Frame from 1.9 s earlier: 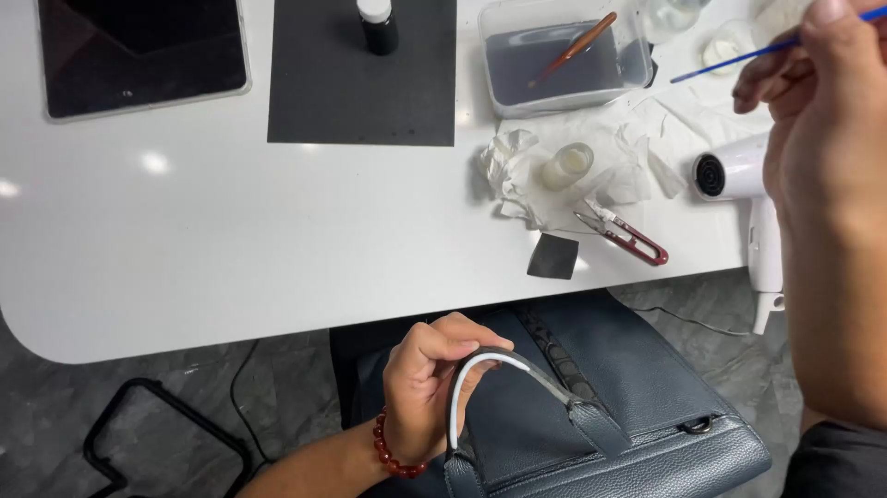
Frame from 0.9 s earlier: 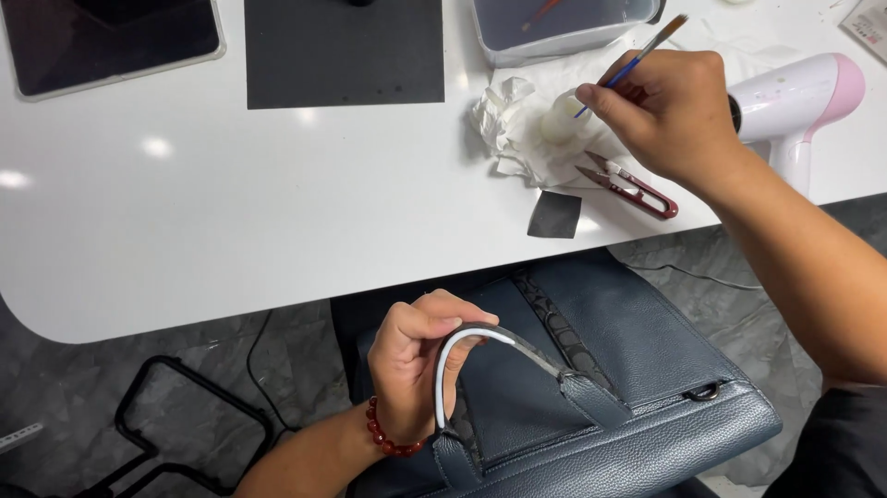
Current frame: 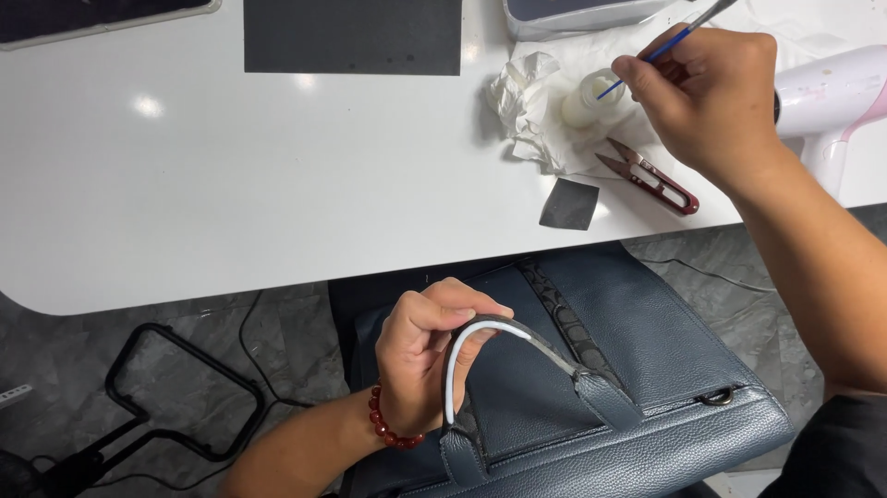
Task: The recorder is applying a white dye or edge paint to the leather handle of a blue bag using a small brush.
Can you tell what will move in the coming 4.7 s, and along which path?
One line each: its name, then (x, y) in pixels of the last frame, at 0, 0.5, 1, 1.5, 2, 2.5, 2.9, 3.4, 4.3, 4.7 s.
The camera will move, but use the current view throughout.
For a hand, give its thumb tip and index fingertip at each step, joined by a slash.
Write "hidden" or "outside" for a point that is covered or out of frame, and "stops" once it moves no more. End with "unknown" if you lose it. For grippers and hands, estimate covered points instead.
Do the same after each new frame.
thin blue paintbrush: (668, 46) (695, 39) (715, 40) (678, 275) (641, 273) (653, 287) (646, 282) (665, 304) (654, 302) (653, 306)
blue leather bag with handle: (575, 378) (575, 380) (566, 381) (529, 375) (503, 361) (498, 358) (498, 357) (495, 355) stops
right hand: (633, 61)/(644, 74) (688, 9)/(696, 44) (725, 25)/(735, 65) (694, 245)/(693, 264) (652, 245)/(648, 255) (664, 253)/(659, 285) (667, 257)/(655, 258) (669, 268)/(681, 328) (670, 250)/(672, 315) (680, 263)/(661, 278)

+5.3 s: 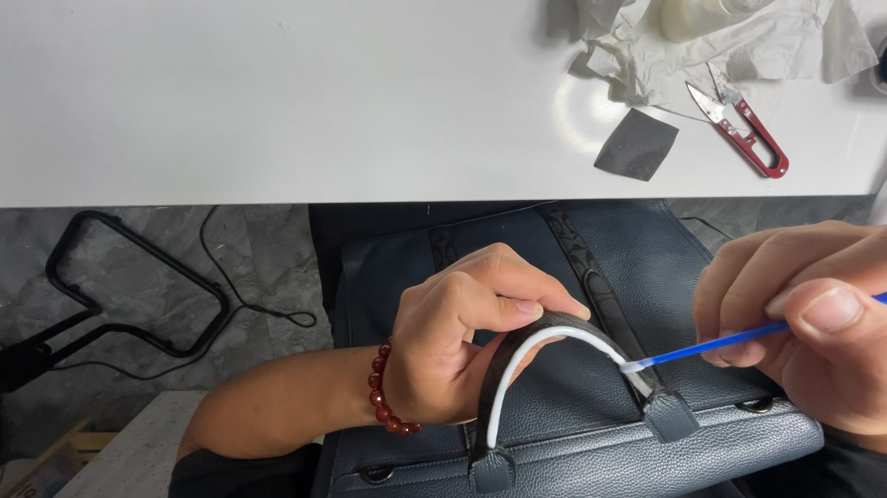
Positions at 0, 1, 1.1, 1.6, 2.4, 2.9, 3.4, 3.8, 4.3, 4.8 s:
thin blue paintbrush: (762, 331) (764, 336) (764, 335) (761, 323) (757, 327) (760, 331) (774, 415) (758, 393) stops
left hand: (565, 349)/(525, 318) (565, 353)/(525, 322) (563, 353)/(527, 322) (567, 356)/(525, 319) (562, 356)/(525, 318) (563, 357)/(525, 319) (556, 370)/(533, 339) (556, 374)/(535, 345) stops
right hand: (807, 290)/(778, 327) (826, 289)/(782, 290) (825, 293)/(783, 290) (808, 289)/(768, 277) (806, 290)/(769, 285) (815, 294)/(775, 292) (816, 424)/(823, 413) (807, 384)/(802, 362) (805, 390)/(814, 366) (805, 382)/(803, 373)

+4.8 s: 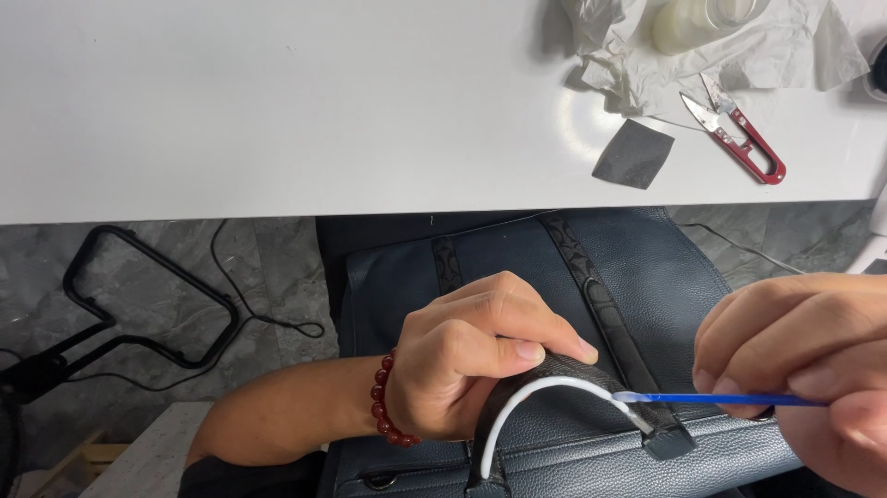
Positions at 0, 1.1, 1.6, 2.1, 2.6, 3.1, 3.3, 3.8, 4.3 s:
thin blue paintbrush: (748, 398) (739, 398) (742, 401) (748, 404) (745, 412) (740, 414) (740, 414) (747, 417) (740, 409)
blue leather bag with handle: (571, 373) (555, 372) (549, 374) (531, 371) stops
left hand: (549, 382)/(527, 358) (561, 382)/(535, 346) (563, 382)/(530, 344) (551, 357)/(516, 339) stops
right hand: (798, 388)/(795, 380) (837, 396)/(784, 404) (769, 390)/(792, 426) (742, 414)/(780, 417) (713, 405)/(782, 426) (744, 423)/(782, 425) (741, 422)/(782, 423) (735, 412)/(787, 438) (721, 431)/(785, 431)

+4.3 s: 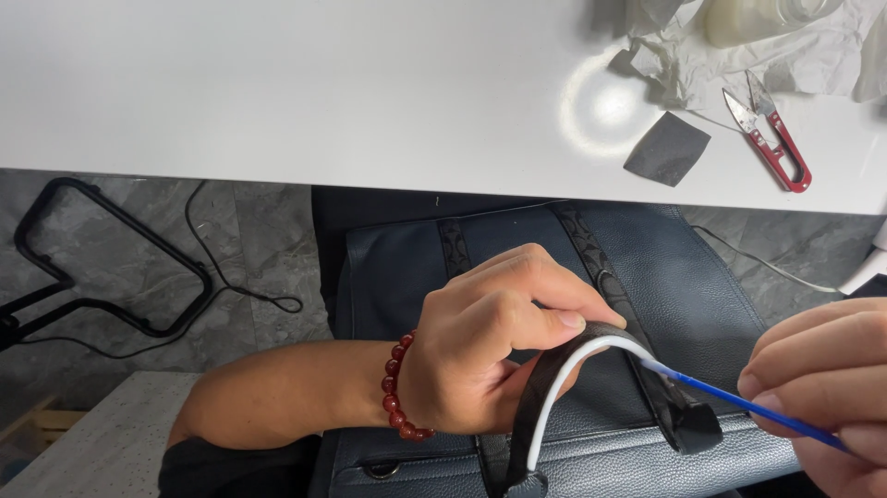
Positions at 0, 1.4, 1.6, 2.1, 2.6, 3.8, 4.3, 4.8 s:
thin blue paintbrush: (762, 411) (763, 419) (759, 417) (760, 422) (759, 422) (764, 438) (817, 405) (818, 407)
blue leather bag with handle: (578, 368) (581, 368) (582, 369) (581, 369) (587, 369) (614, 367) (654, 365) (655, 366)
left hand: (598, 356)/(565, 337) (598, 350)/(566, 333) (595, 348)/(565, 333) (593, 344)/(561, 332) (594, 347)/(566, 335) (601, 352)/(578, 327) (607, 382)/(581, 337) (611, 385)/(582, 337)
right hand: (743, 432)/(806, 434) (741, 413)/(787, 429) (747, 408)/(798, 441) (742, 415)/(792, 440) (741, 406)/(795, 443) (740, 424)/(790, 442) (812, 383)/(869, 386) (830, 404)/(857, 391)

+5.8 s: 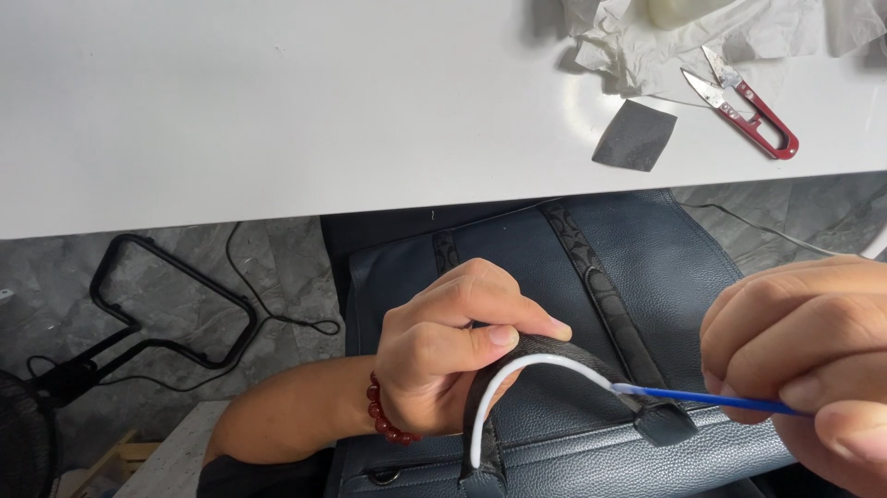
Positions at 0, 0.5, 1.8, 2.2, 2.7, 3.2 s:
thin blue paintbrush: (748, 404) (748, 404) (753, 338) (756, 350) (754, 360) (756, 364)
right hand: (762, 416)/(794, 404) (751, 416)/(796, 408) (804, 302)/(764, 311) (816, 311)/(774, 317) (811, 319)/(784, 351) (808, 316)/(784, 365)

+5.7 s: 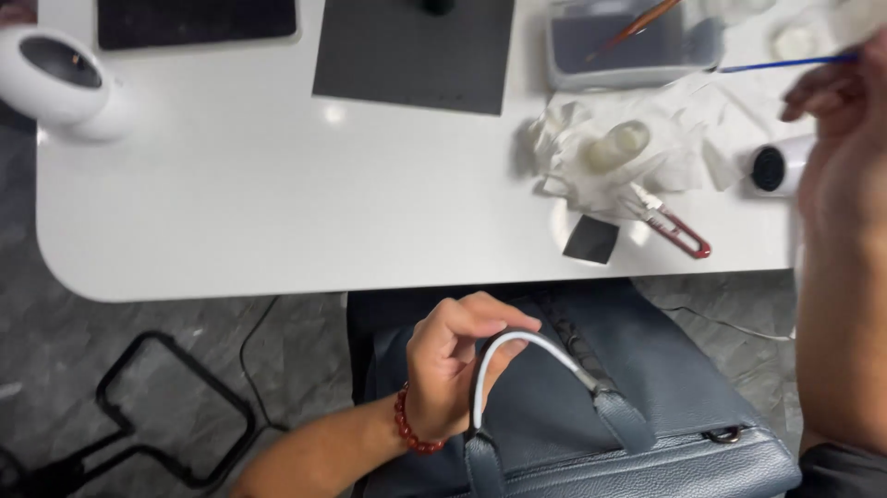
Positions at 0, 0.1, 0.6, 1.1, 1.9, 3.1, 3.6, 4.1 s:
thin blue paintbrush: (811, 61) (827, 8) (682, 95) (740, 67) (700, 316) (679, 335) (684, 345) (688, 361)
blue leather bag with handle: (582, 401) (590, 394) (598, 392) (595, 392) (567, 381) (550, 368) stops
right hand: (874, 36)/(833, 89) (862, 2)/(822, 54) (643, 106)/(656, 111) (716, 64)/(720, 90) (713, 302)/(707, 308) (697, 311)/(692, 337) (708, 316)/(702, 348) (711, 322)/(708, 355)

